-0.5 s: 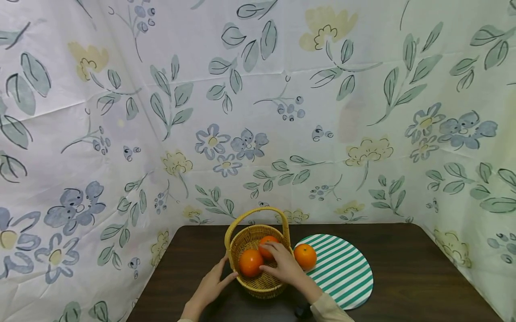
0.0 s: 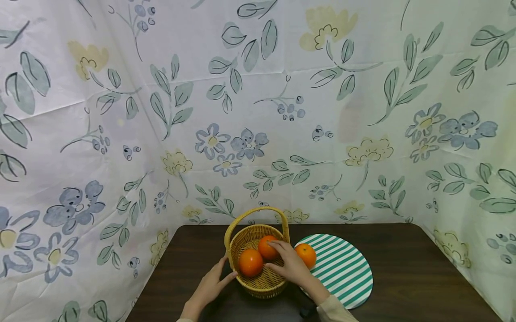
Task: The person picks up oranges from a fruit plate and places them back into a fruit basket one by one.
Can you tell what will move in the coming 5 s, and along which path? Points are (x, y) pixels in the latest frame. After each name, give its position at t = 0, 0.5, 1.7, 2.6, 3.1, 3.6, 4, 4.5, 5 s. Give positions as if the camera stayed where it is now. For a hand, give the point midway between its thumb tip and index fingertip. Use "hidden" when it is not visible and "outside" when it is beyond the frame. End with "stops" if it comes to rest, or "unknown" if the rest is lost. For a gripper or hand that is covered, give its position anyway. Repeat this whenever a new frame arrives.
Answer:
orange: (305, 257) (305, 257) (305, 257) (305, 255) (304, 256) (305, 254) (305, 253) (305, 249) (302, 244)
right hand: (266, 256) (272, 254) (293, 251) (299, 254) (299, 254) (300, 254) (301, 252) (302, 248) (298, 244)

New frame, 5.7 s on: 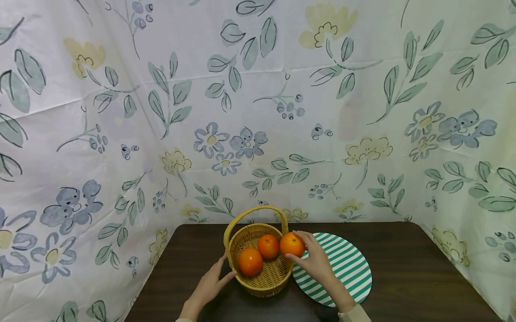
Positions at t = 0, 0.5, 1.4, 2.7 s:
orange: (292, 245) (286, 248) (276, 256) (272, 266)
right hand: (289, 245) (283, 246) (271, 256) (266, 266)

